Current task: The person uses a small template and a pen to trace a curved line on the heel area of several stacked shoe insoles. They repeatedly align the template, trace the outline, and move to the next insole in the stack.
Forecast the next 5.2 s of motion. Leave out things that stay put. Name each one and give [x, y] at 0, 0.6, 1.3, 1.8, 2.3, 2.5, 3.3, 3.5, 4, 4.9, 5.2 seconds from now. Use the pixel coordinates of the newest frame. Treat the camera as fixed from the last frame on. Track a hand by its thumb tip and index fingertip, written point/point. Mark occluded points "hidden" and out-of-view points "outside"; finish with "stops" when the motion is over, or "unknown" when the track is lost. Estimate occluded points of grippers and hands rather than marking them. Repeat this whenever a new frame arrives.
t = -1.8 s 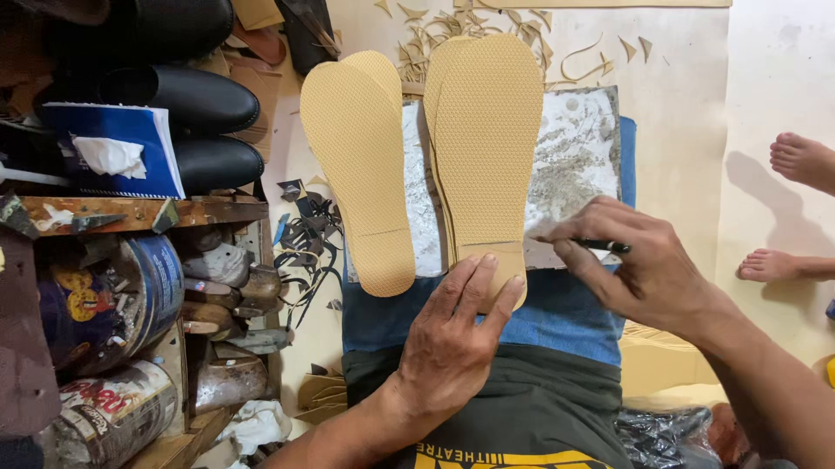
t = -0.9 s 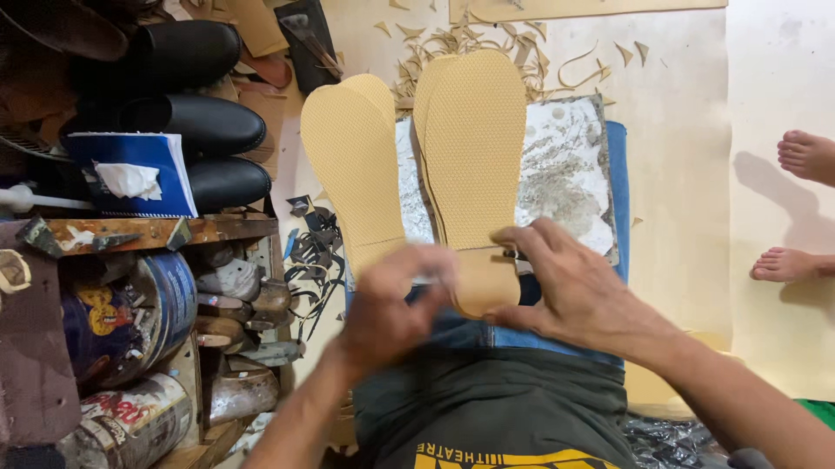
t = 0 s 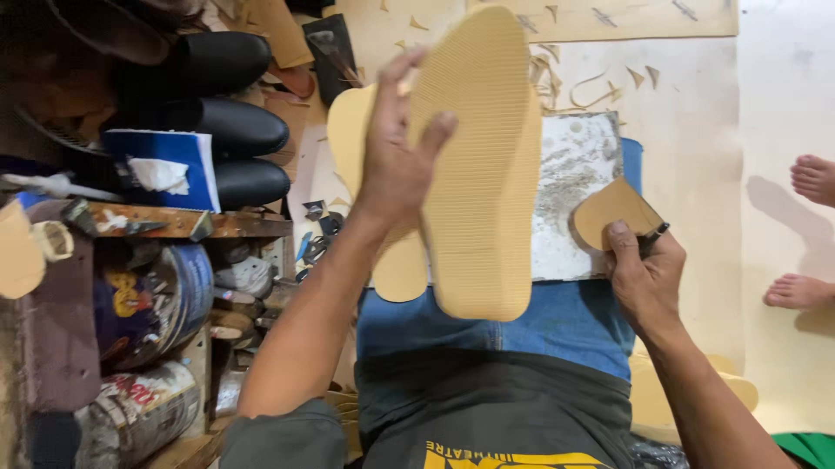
black pen: [651, 236] [642, 258] [588, 248] [584, 248] [583, 248] [579, 250] [577, 260] [577, 263] [572, 293] [574, 292] [565, 294]
small tan heel template: [613, 218] [590, 233] [507, 269] [508, 272] [507, 269] [506, 273] stops
tan textured insole: [472, 167] [389, 179] stops
left hand: [456, 111]/[425, 51] [471, 247]/[464, 212] [479, 275]/[459, 222] [501, 317]/[479, 284] [509, 312]/[472, 274] [511, 313]/[478, 273] [499, 310]/[486, 281] [500, 309]/[486, 280] [505, 308]/[489, 282] stops
right hand: [616, 219]/[614, 253] [596, 244]/[607, 233] [537, 257]/[533, 238] [533, 258]/[534, 230] [530, 254]/[531, 235] [532, 258]/[536, 240] [525, 265]/[531, 244] [525, 263]/[530, 241] [527, 287]/[535, 254] stops

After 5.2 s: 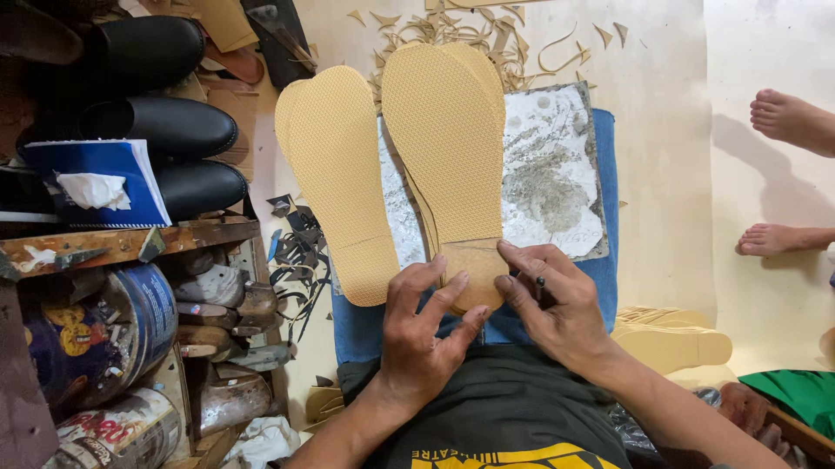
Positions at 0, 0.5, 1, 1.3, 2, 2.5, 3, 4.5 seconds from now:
black pen: [540, 287] [595, 243] [491, 254] [490, 256] [535, 234] [505, 249] [542, 254] [539, 249]
tan textured insole: [449, 172] [449, 172] [449, 172] [449, 172] [449, 172] [446, 176] [449, 167] [313, 214]
left hand: [484, 306]/[463, 279] [486, 306]/[484, 280] [485, 299]/[492, 277] [481, 295]/[489, 275] [483, 298]/[486, 280] [434, 132]/[354, 79] [451, 124]/[388, 59] [476, 317]/[451, 282]
right hand: [504, 280]/[504, 245] [583, 235]/[552, 244] [475, 264]/[460, 245] [473, 263]/[459, 248] [509, 241]/[505, 231] [466, 303]/[504, 264] [489, 291]/[515, 252] [487, 270]/[492, 234]

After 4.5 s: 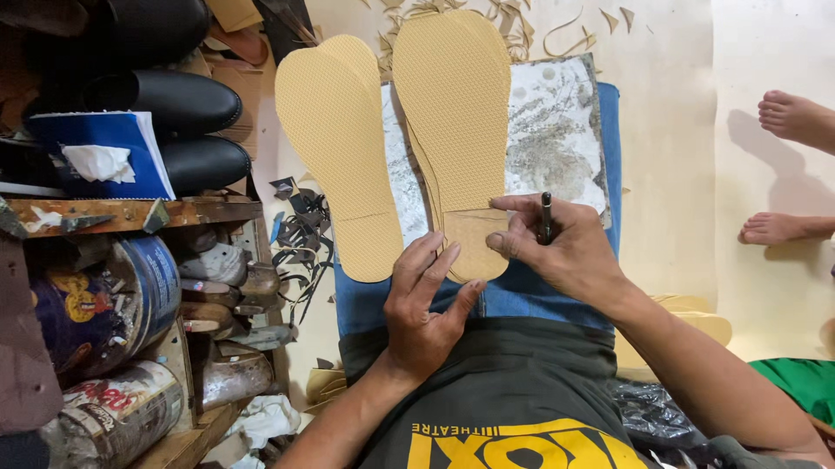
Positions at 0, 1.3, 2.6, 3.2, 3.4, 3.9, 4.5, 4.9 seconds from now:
black pen: [544, 218] [558, 244] [504, 215] [508, 214] [509, 218] [553, 227] [624, 196] [605, 198]
small tan heel template: [476, 244] [477, 242] [478, 244] [475, 243] [474, 242] [492, 247] [565, 189] [483, 235]
tan textured insole: [457, 143] [457, 143] [457, 143] [457, 143] [454, 147] [453, 130] [342, 160] [342, 160]
left hand: [481, 283]/[457, 247] [482, 278]/[473, 245] [491, 279]/[490, 247] [432, 169]/[418, 129] [448, 88]/[376, 32] [440, 72]/[402, 21] [305, 109]/[235, 41] [504, 251]/[474, 182]
right hand: [492, 238]/[497, 203] [517, 245]/[524, 228] [493, 224]/[476, 212] [477, 282]/[487, 208] [473, 278]/[516, 241] [501, 257]/[523, 226] [587, 191]/[599, 179] [472, 275]/[481, 223]

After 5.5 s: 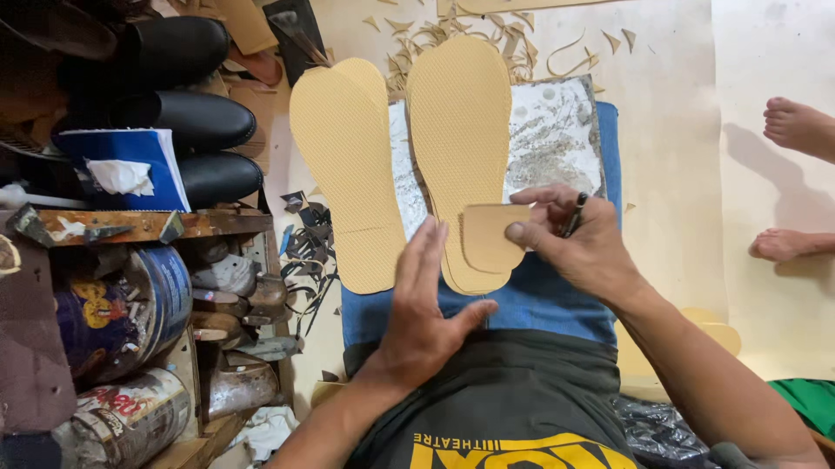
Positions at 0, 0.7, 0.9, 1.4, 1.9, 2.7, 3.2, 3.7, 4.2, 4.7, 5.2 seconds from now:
black pen: [574, 216] [548, 232] [544, 235] [551, 269] [543, 269] [549, 267] [552, 274] [535, 276] [540, 219] [491, 227] [493, 225]
small tan heel template: [494, 237] [477, 257] [477, 256] [478, 255] [476, 255] [475, 256] [478, 256] [477, 253] [480, 246] [477, 256] [479, 256]
left hand: [493, 303]/[443, 221] [472, 288]/[458, 239] [469, 290]/[461, 255] [470, 292]/[459, 264] [470, 293]/[458, 264] [460, 285]/[462, 259] [464, 286]/[465, 260] [489, 285]/[480, 257] [486, 285]/[511, 252] [491, 286]/[505, 262] [488, 288]/[512, 260]
right hand: [511, 228]/[516, 197] [492, 250]/[498, 219] [493, 247]/[497, 215] [505, 264]/[510, 229] [505, 260]/[507, 230] [504, 258]/[509, 227] [504, 268]/[508, 233] [504, 272]/[508, 240] [522, 219]/[501, 214] [482, 234]/[465, 227] [479, 235]/[461, 226]

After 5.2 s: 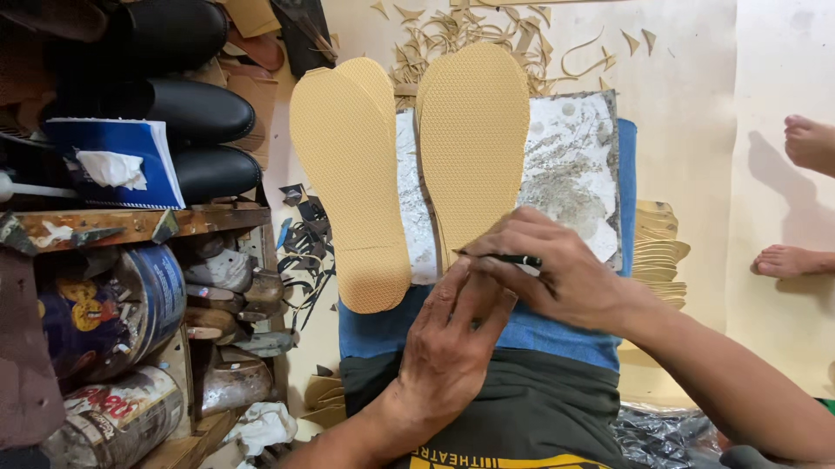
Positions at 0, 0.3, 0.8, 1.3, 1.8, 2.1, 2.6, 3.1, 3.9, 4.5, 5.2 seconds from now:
black pen: [501, 257] [536, 246] [585, 224] [542, 262] [641, 230] [634, 232] [562, 250] [541, 265] [552, 292] [549, 284] [550, 279]
small tan heel template: [483, 280] [483, 275] [482, 276] [499, 268] [586, 212] [582, 209] [487, 267] [477, 282] stops
tan textured insole: [475, 169] [475, 169] [475, 169] [468, 175] [475, 167] [367, 152] [345, 189] stops
left hand: [491, 313]/[517, 288] [481, 315]/[515, 287] [493, 304]/[511, 288] [447, 141]/[386, 85] [468, 134]/[442, 87] [341, 117]/[298, 58] [486, 328]/[441, 236] [479, 321]/[455, 279] [479, 320]/[458, 289] [480, 320]/[457, 289] [470, 319]/[457, 288]
right hand: [486, 268]/[467, 254] [520, 249]/[505, 240] [553, 230]/[574, 247] [500, 282]/[511, 266] [583, 214]/[591, 208] [592, 216]/[596, 210] [502, 269]/[508, 231] [489, 283]/[492, 243] [502, 294]/[521, 249] [512, 279]/[520, 233] [502, 279]/[508, 245]

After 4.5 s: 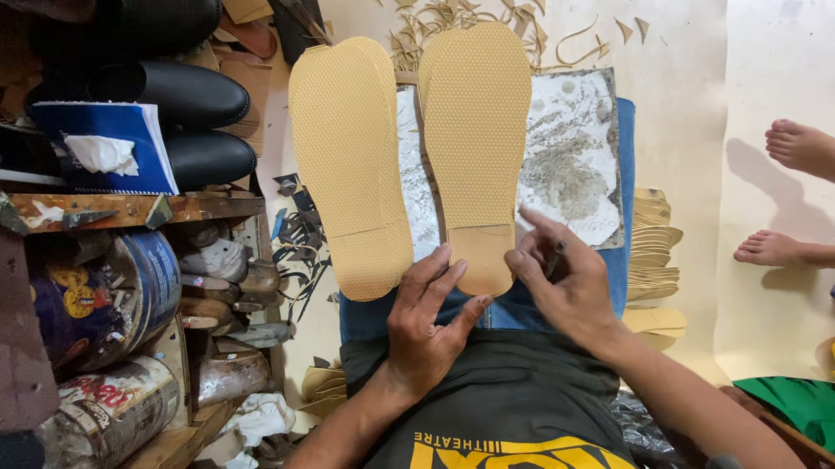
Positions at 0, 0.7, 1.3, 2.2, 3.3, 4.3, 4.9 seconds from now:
black pen: [552, 259] [552, 255] [539, 272] [518, 276] [615, 221] [539, 226] [573, 215]
left hand: [483, 297]/[461, 265] [474, 296]/[461, 264] [476, 297]/[463, 268] [487, 293]/[476, 267] [487, 291]/[481, 252] [478, 284]/[496, 266] [475, 284]/[497, 267]
right hand: [514, 255]/[523, 209] [505, 256]/[510, 221] [511, 259]/[513, 233] [507, 263]/[511, 227] [605, 213]/[566, 220] [513, 231]/[499, 225] [538, 218]/[545, 226]

